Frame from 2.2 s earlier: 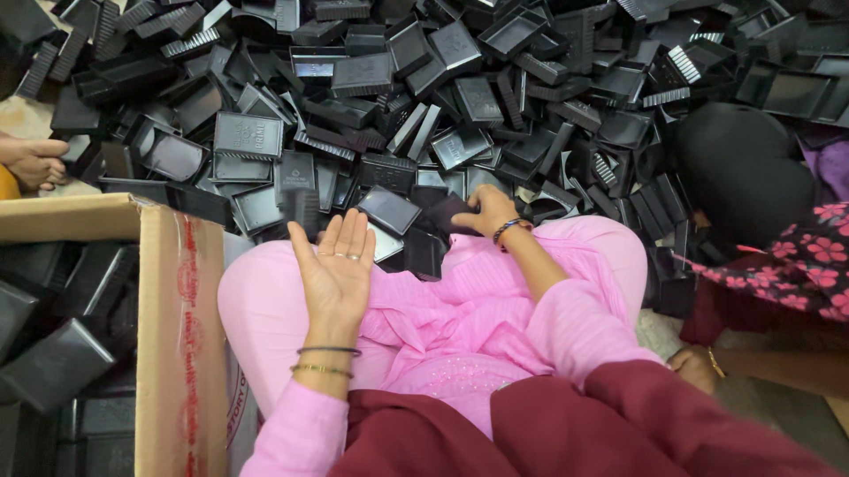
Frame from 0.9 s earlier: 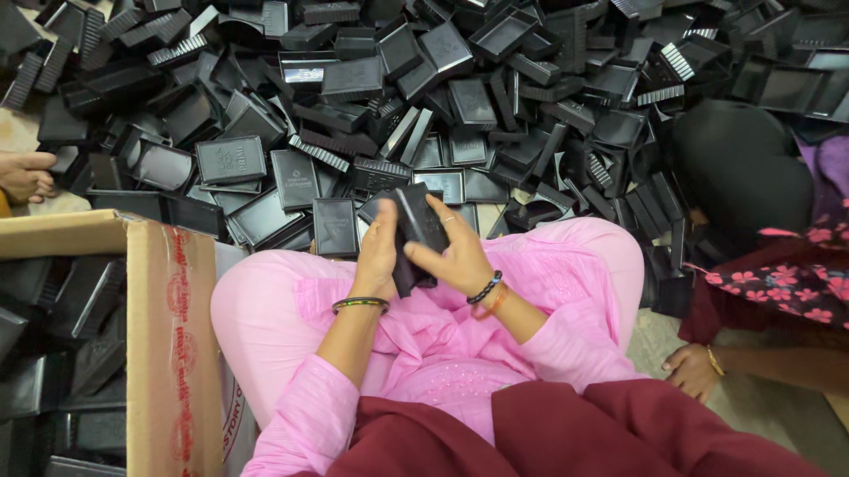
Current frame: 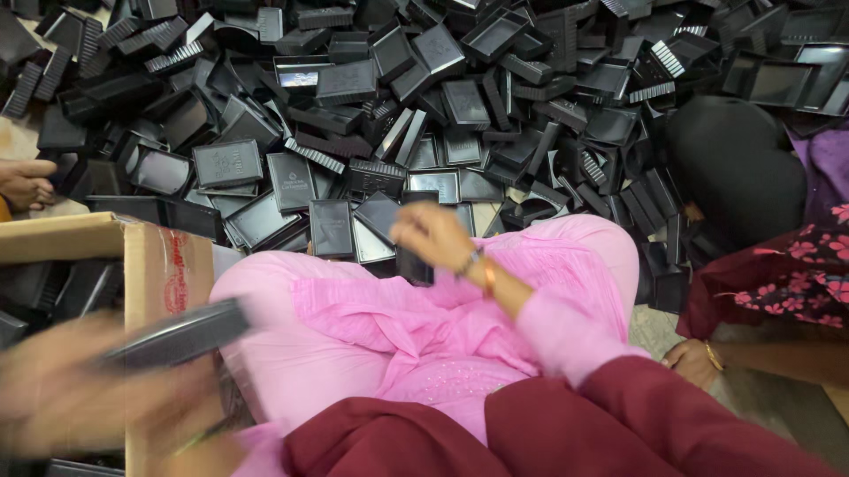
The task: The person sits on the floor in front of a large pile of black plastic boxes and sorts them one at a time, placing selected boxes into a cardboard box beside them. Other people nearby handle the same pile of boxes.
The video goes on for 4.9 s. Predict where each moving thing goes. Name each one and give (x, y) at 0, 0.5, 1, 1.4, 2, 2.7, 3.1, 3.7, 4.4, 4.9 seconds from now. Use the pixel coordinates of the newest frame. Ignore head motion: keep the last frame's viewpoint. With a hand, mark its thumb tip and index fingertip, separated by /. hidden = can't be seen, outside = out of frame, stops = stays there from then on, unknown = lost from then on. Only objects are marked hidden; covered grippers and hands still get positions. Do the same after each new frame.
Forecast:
black ribbed plastic box lid: (179, 331) (104, 341) (15, 352) (15, 352) (15, 352) hidden hidden hidden hidden hidden
black plastic box half: hidden (391, 221) (371, 246) (387, 260) (359, 283) hidden hidden hidden hidden hidden
black embossed plastic box lid: (466, 103) (466, 103) (452, 109) (389, 227) (358, 269) (102, 292) stops
black plastic box half: (375, 178) (375, 178) (375, 178) (375, 178) (375, 178) (369, 235) (369, 240) (383, 257) hidden hidden
black plastic box lid: hidden hidden hidden (411, 137) (411, 137) (411, 137) (407, 138) (390, 229) hidden hidden
black plastic box half: hidden hidden hidden (423, 209) (423, 209) (423, 209) (423, 209) (423, 209) (428, 211) (400, 229)
left hand: (144, 326)/(121, 322) (373, 230)/(336, 224) (320, 220)/(357, 208) (351, 213)/(384, 203) (292, 223)/(309, 225) (371, 208)/(337, 197) (319, 208)/(354, 201) (336, 209)/(370, 191) (36, 361)/(113, 262) (412, 229)/(408, 193)
right hand: (398, 233)/(403, 214) (391, 256)/(406, 237) (441, 129)/(468, 105) (394, 256)/(394, 220) (385, 308)/(376, 269) (390, 270)/(389, 248) (392, 153)/(420, 132) (384, 256)/(392, 217) (431, 211)/(449, 212) (418, 230)/(422, 223)

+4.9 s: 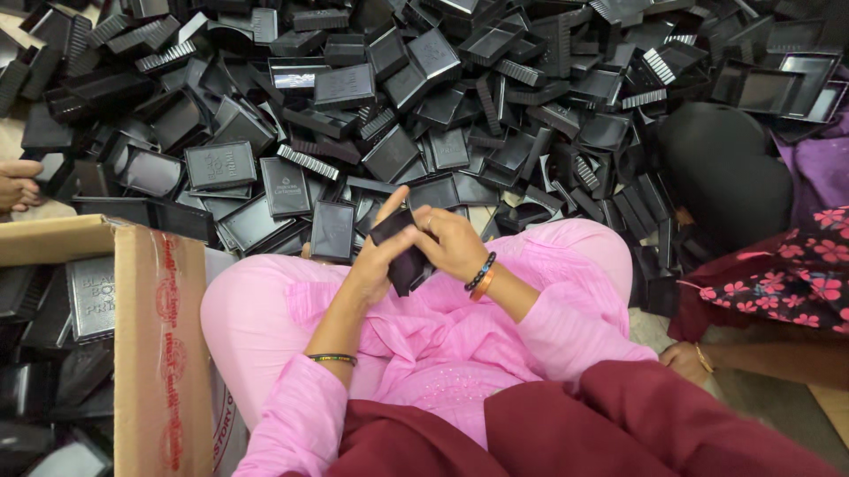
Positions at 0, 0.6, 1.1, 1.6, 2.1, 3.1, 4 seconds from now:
black plastic box half: (395, 232) (396, 281) (385, 269) (382, 277) hidden hidden hidden
black ribbed plastic box lid: (435, 193) (415, 233) (395, 241) (386, 265) hidden hidden hidden
black plastic box half: hidden hidden hidden (385, 228) (390, 219) (387, 265) (325, 306)
black embossed plastic box lid: hidden hidden hidden hidden hidden (399, 224) (324, 295)
left hand: (407, 232)/(403, 196) (385, 216)/(404, 228) (336, 208)/(377, 199) (337, 221)/(364, 247) (164, 348)/(55, 368) (343, 204)/(392, 207) (264, 254)/(278, 256)
right hand: (413, 233)/(417, 226) (435, 217)/(429, 208) (397, 262)/(398, 228) (394, 305)/(393, 266) (411, 216)/(416, 216) (402, 254)/(404, 214) (396, 298)/(387, 266)

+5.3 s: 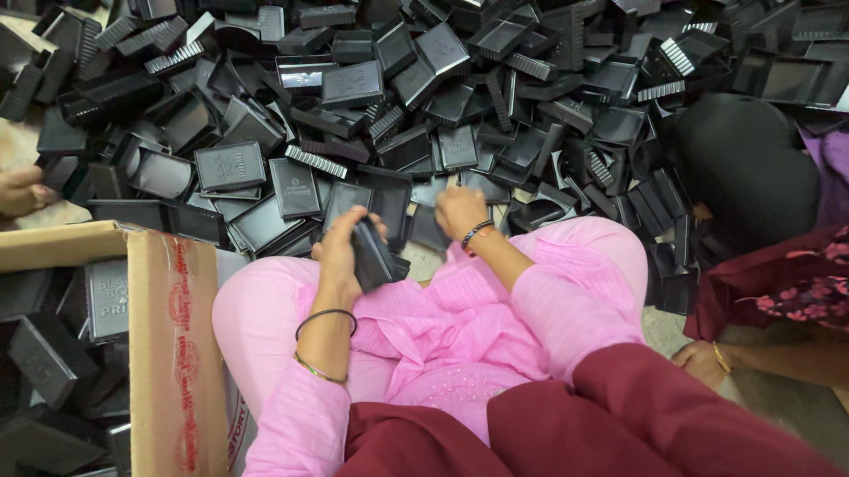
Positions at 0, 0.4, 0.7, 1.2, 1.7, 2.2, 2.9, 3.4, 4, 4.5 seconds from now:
black plastic box half: (374, 254) (399, 261) (386, 252) (342, 261) hidden hidden hidden hidden hidden hidden
black plastic box lid: (430, 228) (412, 229) (407, 235) (338, 248) hidden hidden hidden hidden hidden hidden
black plastic box half: hidden hidden hidden (423, 236) (426, 222) (384, 250) (405, 272) (390, 263) (349, 309) hidden
black ribbed plastic box lid: hidden hidden hidden hidden hidden (380, 122) (416, 223) (397, 242) (351, 300) hidden
black plastic box half: hidden hidden hidden hidden hidden hidden hidden (442, 213) (442, 213) (420, 191)
left hand: (358, 210)/(363, 213) (386, 206)/(398, 196) (330, 201)/(379, 181) (339, 241)/(321, 195) (338, 228)/(337, 227) (355, 212)/(363, 208) (405, 215)/(406, 215) (336, 206)/(380, 196) (289, 257)/(313, 268) (313, 239)/(269, 215)
right hand: (436, 207)/(442, 206) (413, 249)/(424, 217) (408, 252)/(410, 211) (438, 216)/(436, 195) (434, 244)/(430, 242) (388, 119)/(375, 104) (426, 220)/(428, 192) (406, 270)/(405, 226) (396, 308)/(388, 269) (432, 188)/(437, 179)

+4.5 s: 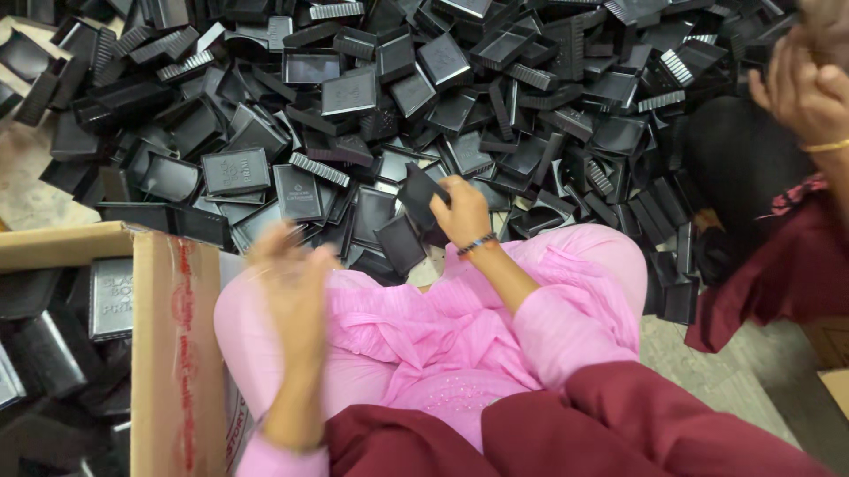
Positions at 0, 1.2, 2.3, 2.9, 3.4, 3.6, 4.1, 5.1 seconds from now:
black plastic box half: (422, 197) (378, 265) hidden hidden hidden hidden hidden hidden
black plastic box half: hidden hidden hidden (347, 247) (399, 276) (377, 277) (382, 269) hidden
black plastic box lid: hidden hidden hidden (434, 227) (405, 242) (392, 241) (391, 251) hidden
left hand: (314, 243)/(272, 219) (344, 218)/(378, 218) (165, 354)/(192, 326) (337, 230)/(331, 212) (372, 217)/(396, 228) (375, 219)/(383, 221) (340, 218)/(376, 202) (299, 270)/(271, 225)
right hand: (434, 195)/(439, 186) (393, 261)/(404, 212) (486, 146)/(485, 139) (421, 226)/(426, 184) (427, 247)/(418, 225) (397, 283)/(406, 244) (397, 285)/(396, 239) (406, 304)/(405, 272)

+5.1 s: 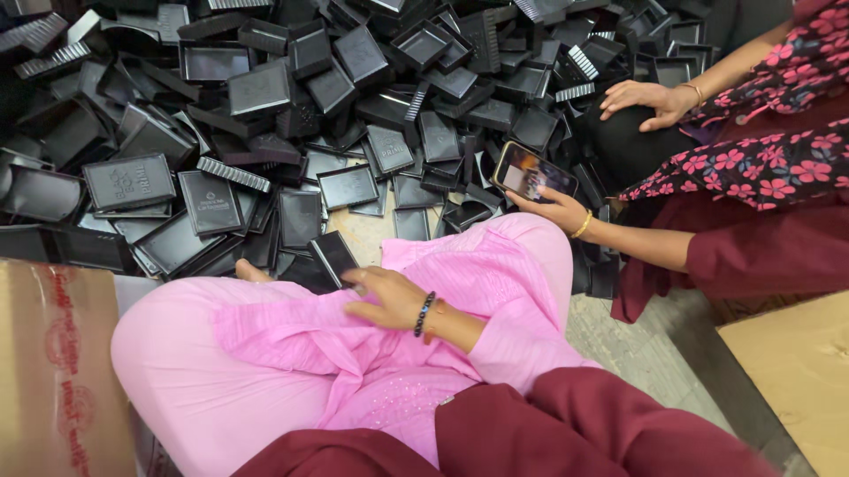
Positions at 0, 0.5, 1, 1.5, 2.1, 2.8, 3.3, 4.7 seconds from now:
black plastic box half: hidden hidden hidden hidden hidden (334, 270) (307, 258) (290, 263)
left hand: (210, 288)/(167, 240) (411, 245)/(422, 228) (431, 248)/(409, 246) (419, 251)/(420, 251) (391, 252)/(394, 251) (306, 238)/(310, 226) (267, 221)/(297, 207) (273, 227)/(264, 228)
right hand: (348, 309)/(345, 276) (390, 345)/(378, 321) (387, 344)/(377, 325) (385, 341)/(377, 323) (380, 341)/(373, 323) (353, 269)/(357, 248) (331, 274)/(328, 274) (317, 216)/(319, 211)

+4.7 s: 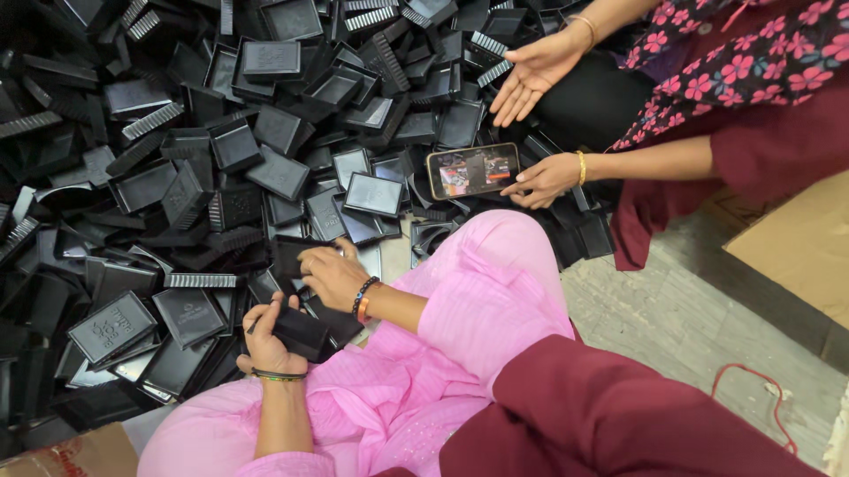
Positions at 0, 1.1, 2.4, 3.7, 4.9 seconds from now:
black plastic box half: (300, 331) (307, 338) (317, 336) (308, 336) (309, 336)
black ribbed plastic box lid: (300, 257) (307, 315) (315, 316) (308, 318) (308, 319)
left hand: (271, 305)/(264, 309) (250, 304)/(286, 282) (255, 299)/(284, 302) (248, 301)/(276, 299) (249, 303)/(277, 299)
right hand: (306, 279)/(306, 274) (317, 341)/(310, 303) (328, 323)/(328, 309) (320, 320)/(319, 307) (320, 320)/(326, 312)

